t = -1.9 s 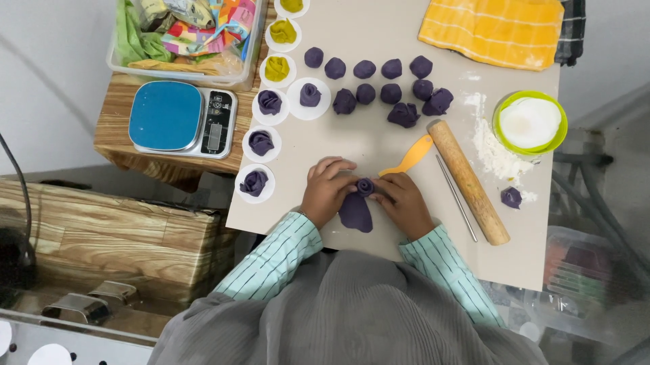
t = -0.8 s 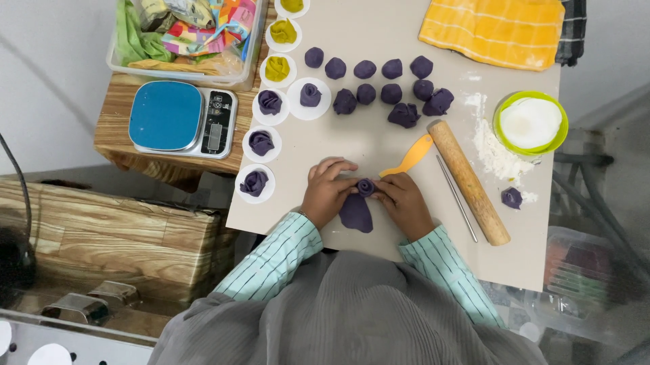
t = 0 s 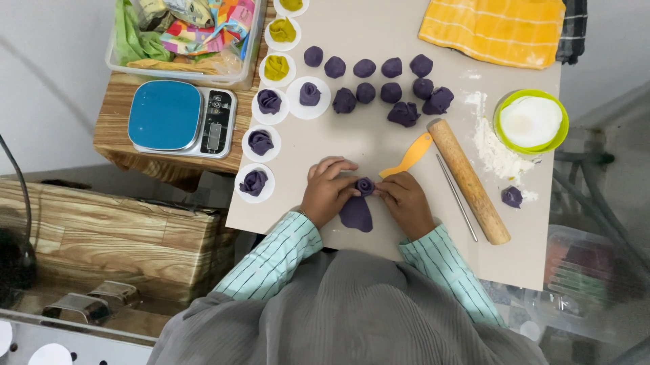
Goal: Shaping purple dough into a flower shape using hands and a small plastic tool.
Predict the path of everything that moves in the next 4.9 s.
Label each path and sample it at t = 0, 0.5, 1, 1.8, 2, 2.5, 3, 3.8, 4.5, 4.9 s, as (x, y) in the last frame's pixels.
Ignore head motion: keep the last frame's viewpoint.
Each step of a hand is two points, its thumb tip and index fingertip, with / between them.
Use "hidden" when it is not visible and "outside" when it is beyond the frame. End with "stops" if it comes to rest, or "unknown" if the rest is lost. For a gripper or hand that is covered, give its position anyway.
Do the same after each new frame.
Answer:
left hand: (359, 190)/(358, 179) (361, 194)/(360, 178) (362, 195)/(362, 175) (360, 191)/(359, 180) (358, 189)/(358, 181) (357, 188)/(355, 181) (347, 185)/(349, 178) (377, 242)/(361, 204) (381, 239)/(362, 200) (381, 237)/(360, 199)
right hand: (376, 188)/(376, 185) (371, 192)/(375, 180) (371, 193)/(373, 181) (383, 184)/(379, 181) (407, 171)/(400, 165) (412, 177)/(406, 157) (417, 175)/(409, 157) (405, 176)/(399, 163) stops

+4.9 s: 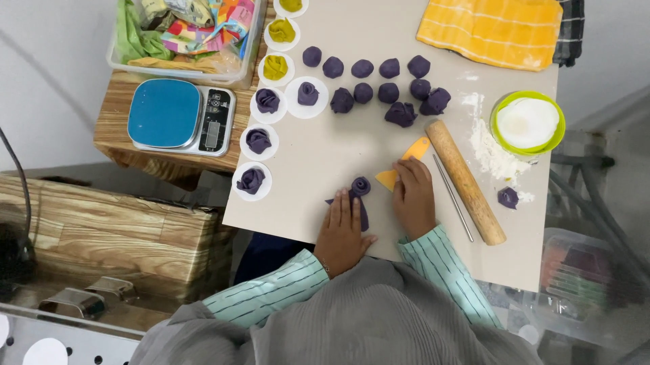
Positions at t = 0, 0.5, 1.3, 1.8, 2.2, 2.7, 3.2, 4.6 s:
thin metal rod: (453, 198) (453, 198) (453, 198) (453, 198) (451, 196) (443, 201) (374, 214) (369, 208)
left hand: (377, 237)/(356, 199) (378, 256)/(361, 207) (374, 263)/(369, 215) (376, 265)/(373, 225) (371, 254)/(372, 225) (333, 209)/(329, 204) (344, 220)/(351, 200) (350, 222)/(350, 195)
right hand: (400, 177)/(393, 166) (398, 177)/(393, 167) (401, 176)/(398, 162) (395, 176)/(390, 161) (447, 201)/(448, 198) (457, 204)/(451, 204) (372, 210)/(372, 206) (375, 213)/(367, 209)

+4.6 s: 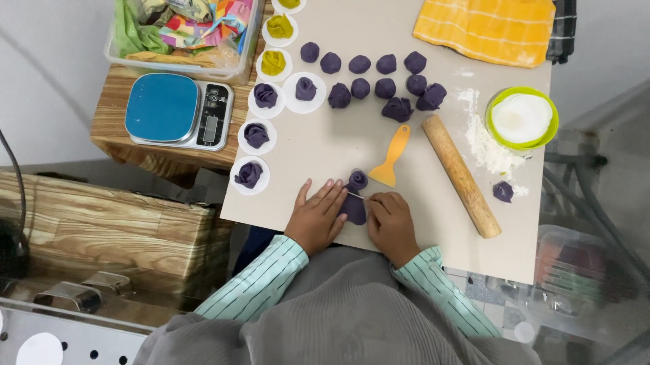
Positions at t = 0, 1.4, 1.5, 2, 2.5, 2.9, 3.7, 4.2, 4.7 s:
thin metal rod: (366, 200) (361, 202) (361, 203) (360, 206) (361, 209) (360, 211) (363, 216) (363, 218) (362, 221)
left hand: (347, 215)/(347, 188) (348, 214)/(351, 194) (347, 213)/(350, 194) (346, 214)/(350, 196) (345, 217)/(348, 199) (344, 218)/(350, 201) (344, 223)/(346, 205) (345, 234)/(343, 207) (344, 236)/(345, 209)
right hand: (372, 205)/(364, 201) (372, 208)/(360, 202) (371, 209)/(360, 206) (373, 212)/(362, 209) (375, 214)/(362, 210) (373, 218)/(359, 212) (376, 223)/(367, 219) stops

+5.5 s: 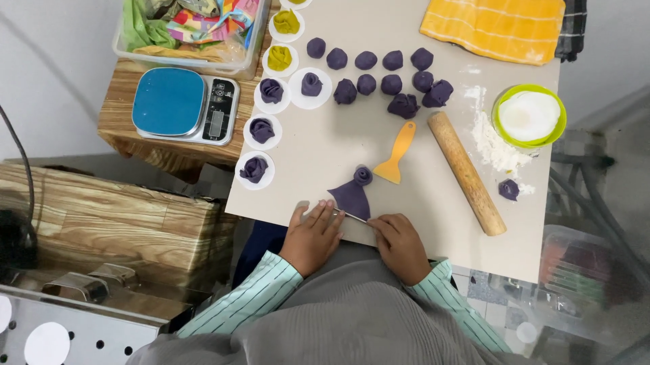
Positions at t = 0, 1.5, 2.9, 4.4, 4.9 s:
orange plastic scraper: (397, 153) (397, 153) (395, 152) (396, 138) (501, 151)
thin metal rod: (365, 221) (427, 186) hidden hidden (433, 167)
left hand: (341, 231)/(344, 211) (357, 238)/(364, 212) (353, 223)/(337, 187) (347, 220)/(336, 187) (348, 220)/(336, 186)
right hand: (377, 228)/(368, 220) (437, 206)/(433, 197) (405, 164)/(388, 143) (399, 137)/(395, 139) (509, 154)/(509, 150)

